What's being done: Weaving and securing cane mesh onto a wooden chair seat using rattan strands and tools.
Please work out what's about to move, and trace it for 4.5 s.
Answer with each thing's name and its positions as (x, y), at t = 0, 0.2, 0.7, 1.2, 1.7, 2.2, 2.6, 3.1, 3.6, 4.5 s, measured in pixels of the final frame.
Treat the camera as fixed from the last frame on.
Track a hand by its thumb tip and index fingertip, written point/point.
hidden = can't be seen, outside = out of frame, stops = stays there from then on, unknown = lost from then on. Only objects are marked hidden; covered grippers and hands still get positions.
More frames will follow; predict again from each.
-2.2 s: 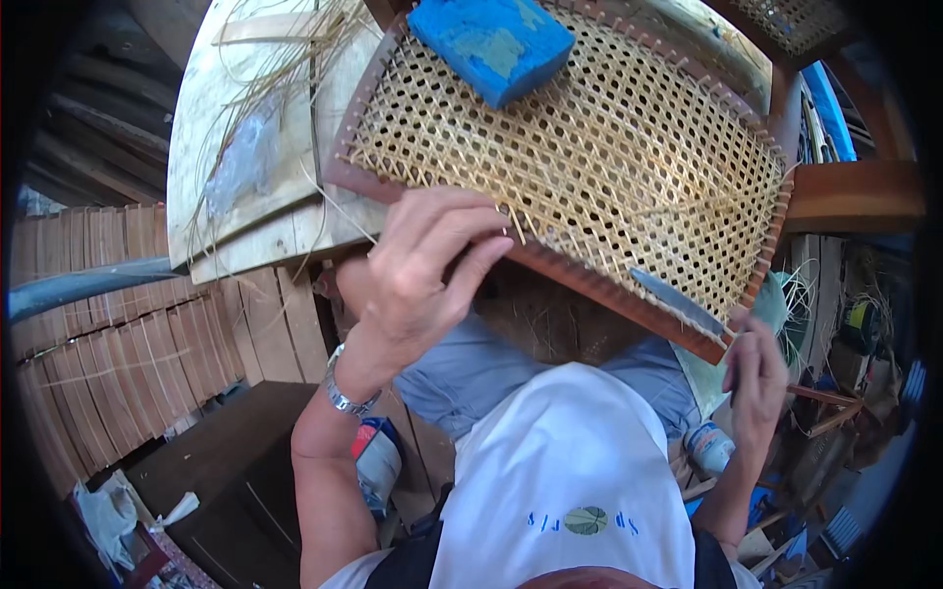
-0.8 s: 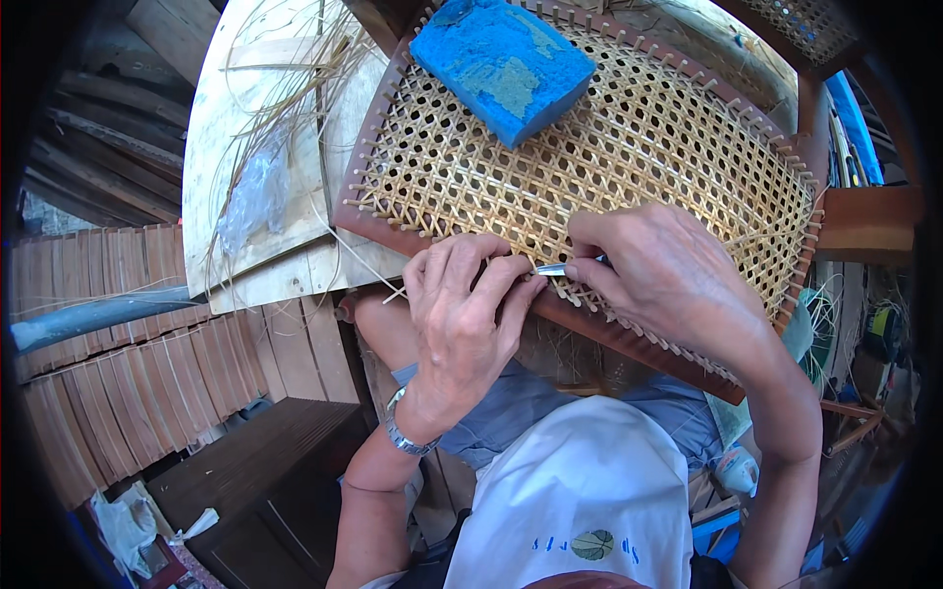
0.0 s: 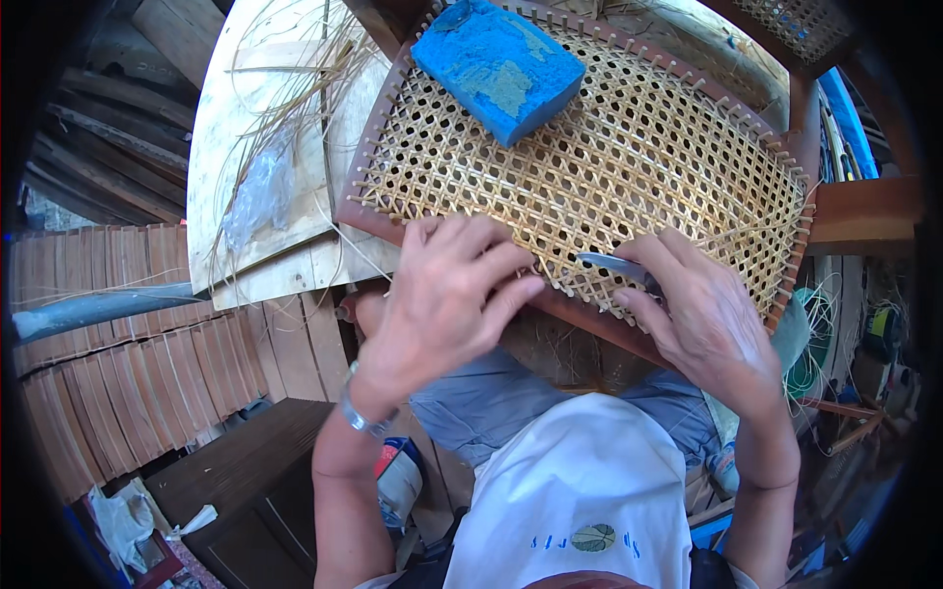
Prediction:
small knife with dark handle: (616, 267) (637, 293) (573, 362) (570, 353) (574, 362) (627, 399) (787, 394) (809, 393) (754, 307) (679, 243)
thin rattan strand: (536, 267) (528, 258) (549, 267) (552, 266) (555, 274) (566, 244) (737, 257) (684, 399) (624, 377) (617, 260)
left hand: (524, 276)/(523, 260) (517, 237)/(500, 219) (539, 261)/(514, 228) (540, 262)/(520, 223) (544, 265)/(528, 226) (553, 240)/(539, 214) (743, 264)/(724, 243) (683, 429)/(663, 417) (621, 316)/(618, 314) (614, 221)/(595, 209)
right hand: (636, 293)/(642, 266) (648, 326)/(637, 283) (574, 320)/(547, 341) (567, 305)/(543, 334) (567, 308)/(545, 337) (611, 402)/(593, 391) (788, 363)/(772, 331) (781, 368)/(770, 356) (771, 320)/(767, 299) (691, 238)/(702, 222)

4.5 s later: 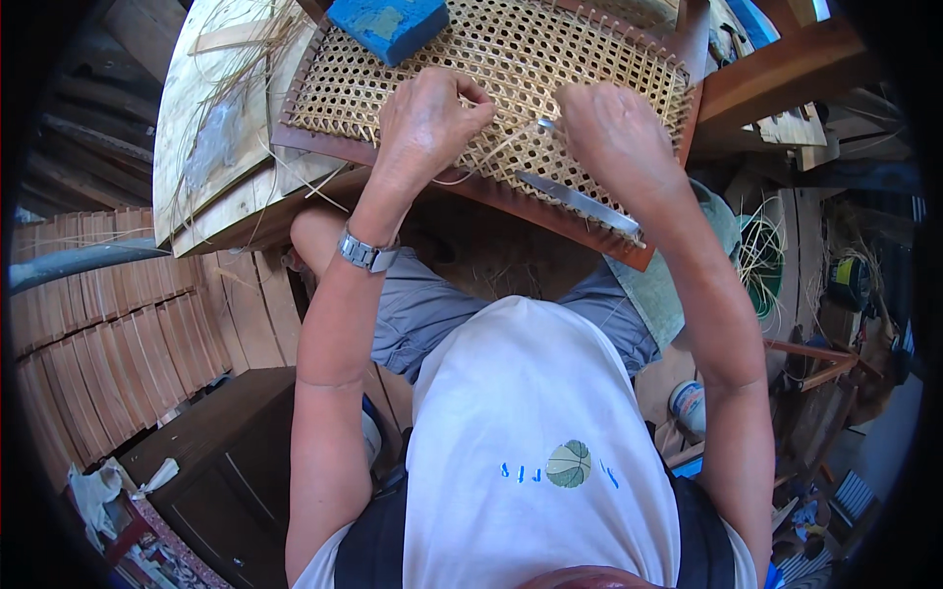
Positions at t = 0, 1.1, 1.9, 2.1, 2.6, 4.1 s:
small knife with dark handle: (551, 125) (528, 130) (558, 128) (569, 131) (692, 180) (714, 160)
thin rattan strand: (498, 149) (480, 159) (508, 127) (514, 127) (558, 112) (558, 112)
left hand: (485, 112)/(473, 108) (475, 115)/(459, 120) (515, 90)/(502, 93) (527, 92)/(517, 99) (532, 173)/(526, 169) (538, 223)/(554, 216)
right hand: (562, 120)/(570, 105) (540, 112)/(568, 108) (579, 129)/(592, 131) (590, 135)/(606, 139) (683, 156)/(667, 158) (687, 142)/(679, 138)

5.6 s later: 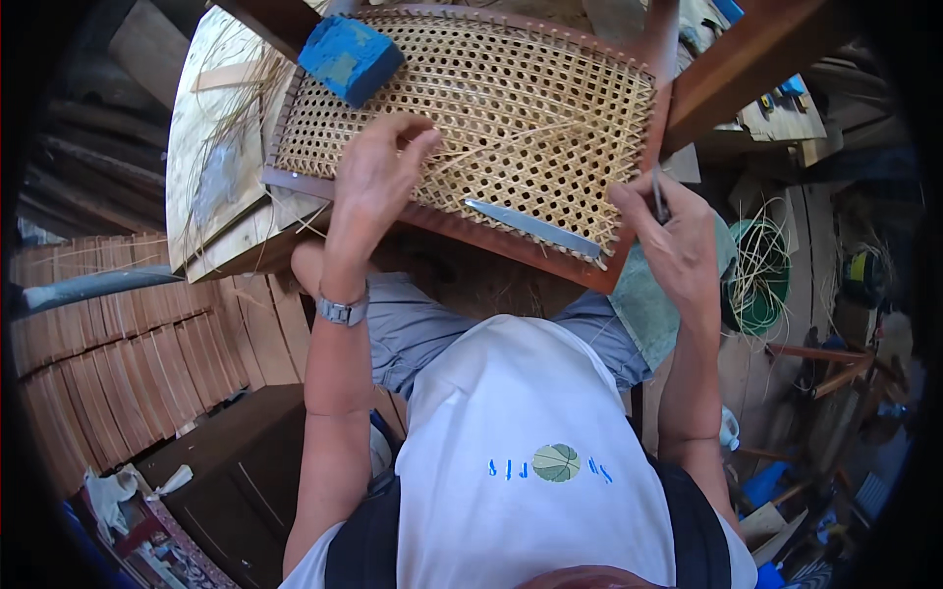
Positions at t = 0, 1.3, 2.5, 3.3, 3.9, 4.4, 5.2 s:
small knife with dark handle: (659, 199) (510, 144) (561, 117) (536, 119) (517, 121) (597, 64) (569, 83)
thin rattan strand: (474, 152) (489, 151) (554, 119) (512, 149) (447, 162) (534, 125) (542, 123)
left hand: (431, 133)/(425, 131) (481, 134)/(472, 137) (538, 127)/(524, 119) (508, 136)/(488, 140) (413, 153)/(410, 133) (476, 157)/(456, 141) (456, 162)/(449, 160)
right hand: (619, 197)/(625, 184) (521, 140)/(544, 135) (574, 113)/(613, 113) (522, 125)/(560, 127) (517, 131)/(534, 118) (617, 85)/(625, 75) (595, 106)/(607, 104)

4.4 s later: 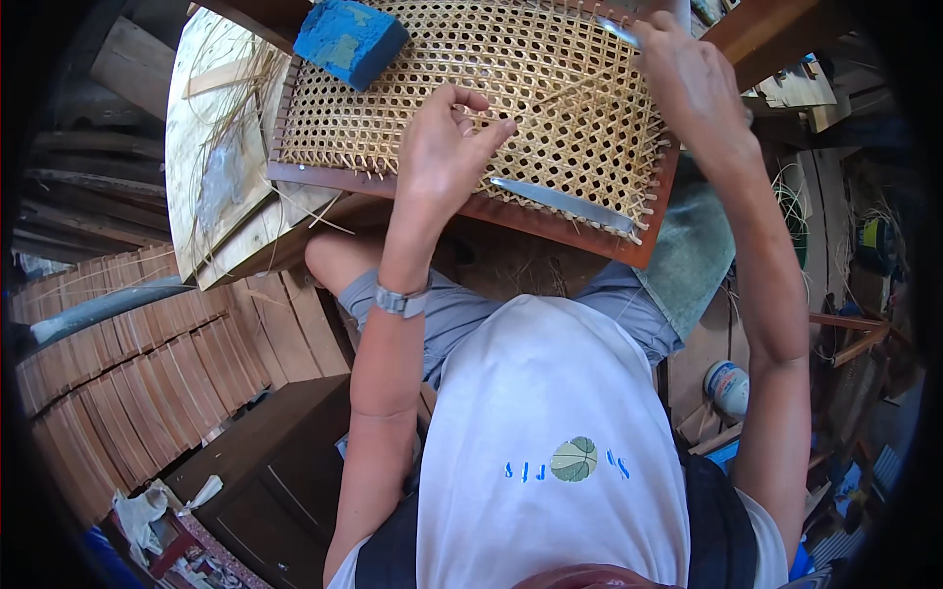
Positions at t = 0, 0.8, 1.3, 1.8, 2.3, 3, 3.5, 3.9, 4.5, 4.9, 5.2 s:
small knife with dark handle: (620, 34) (590, 53) (564, 83) (598, 58) (599, 74) (601, 98) (569, 104) (576, 104) (572, 106) (625, 72) (582, 91)
thin rattan strand: (557, 97) (565, 95) (520, 126) hidden hidden (544, 83) (537, 105) (554, 98) (554, 98) (612, 73) (558, 96)
left hand: (500, 133)/(476, 118) (479, 139)/(471, 137) (481, 146)/(473, 131) (480, 134)/(469, 122) (600, 138)/(572, 155) (510, 75)/(506, 88) (508, 92)/(499, 99) (545, 95)/(533, 99) (542, 93)/(516, 100) (597, 79)/(587, 75) (556, 82)/(535, 89)
right hand: (642, 56)/(650, 45) (619, 77)/(631, 75) (567, 102)/(589, 85) (593, 74)/(602, 61) (706, 101)/(712, 109) (627, 97)/(638, 96) (582, 95)/(597, 87) (564, 92)/(599, 88) (561, 96)/(595, 96) (634, 61)/(671, 63) (601, 88)/(620, 82)

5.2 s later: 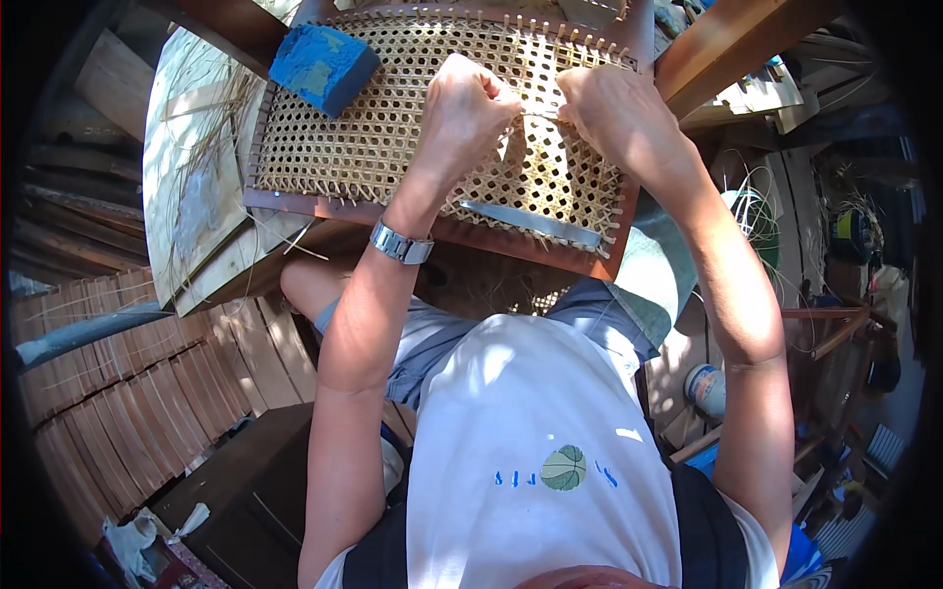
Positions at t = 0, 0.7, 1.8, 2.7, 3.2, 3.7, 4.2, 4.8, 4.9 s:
small knife with dark handle: (545, 112) (537, 109) (589, 83) (566, 75) (554, 71) (595, 37) (554, 63) (590, 42) (589, 46)
thin rattan strand: (522, 118) (527, 112) (580, 90) (549, 107) (502, 129) (563, 96) (536, 101) (561, 98) (559, 94)
left hand: (520, 105)/(500, 112) (496, 104)/(491, 108) (581, 96)/(565, 92) (549, 99)/(522, 93) (475, 140)/(462, 124) (525, 124)/(512, 102) (512, 122)/(508, 109) (500, 133)/(500, 109) (516, 119)/(514, 89)
right hand: (563, 108)/(583, 101) (544, 104)/(572, 97) (598, 77)/(626, 65) (561, 99)/(587, 104) (556, 98)/(577, 75) (622, 63)/(624, 46) (564, 94)/(576, 74) (597, 73)/(607, 61) (603, 72)/(609, 52)

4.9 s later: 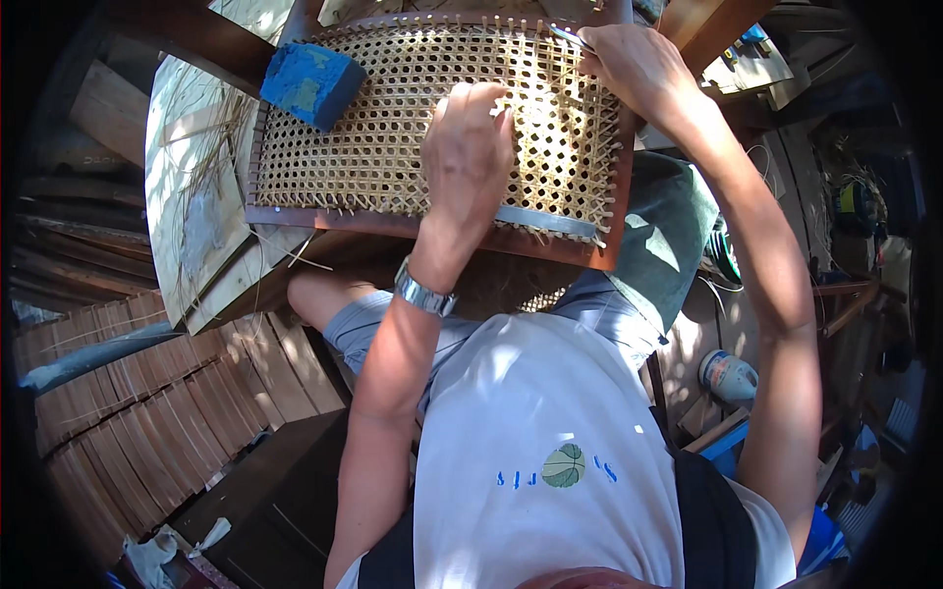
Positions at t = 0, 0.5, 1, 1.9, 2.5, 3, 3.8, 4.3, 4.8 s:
small knife with dark handle: (572, 38) (621, 75) (611, 103) (555, 89) (610, 54) (584, 81) (594, 76) (600, 73) hidden
thin rattan strand: (545, 88) (575, 81) (564, 40) (527, 98) (600, 61) (562, 82) (583, 49) (587, 71) (578, 66)
left hand: (505, 117)/(500, 87) (570, 82)/(560, 76) (547, 49)/(538, 57) (527, 82)/(513, 93) (592, 74)/(581, 58) (553, 65)/(530, 75) (561, 77)/(551, 54) (592, 52)/(571, 55) (564, 55)/(551, 70)
right hand: (588, 62)/(592, 42) (591, 69)/(613, 70) (634, 103)/(635, 102) (567, 76)/(584, 69) (621, 43)/(638, 30) (595, 69)/(605, 52) (639, 33)/(650, 35) (617, 57)/(621, 49) (594, 64)/(599, 49)

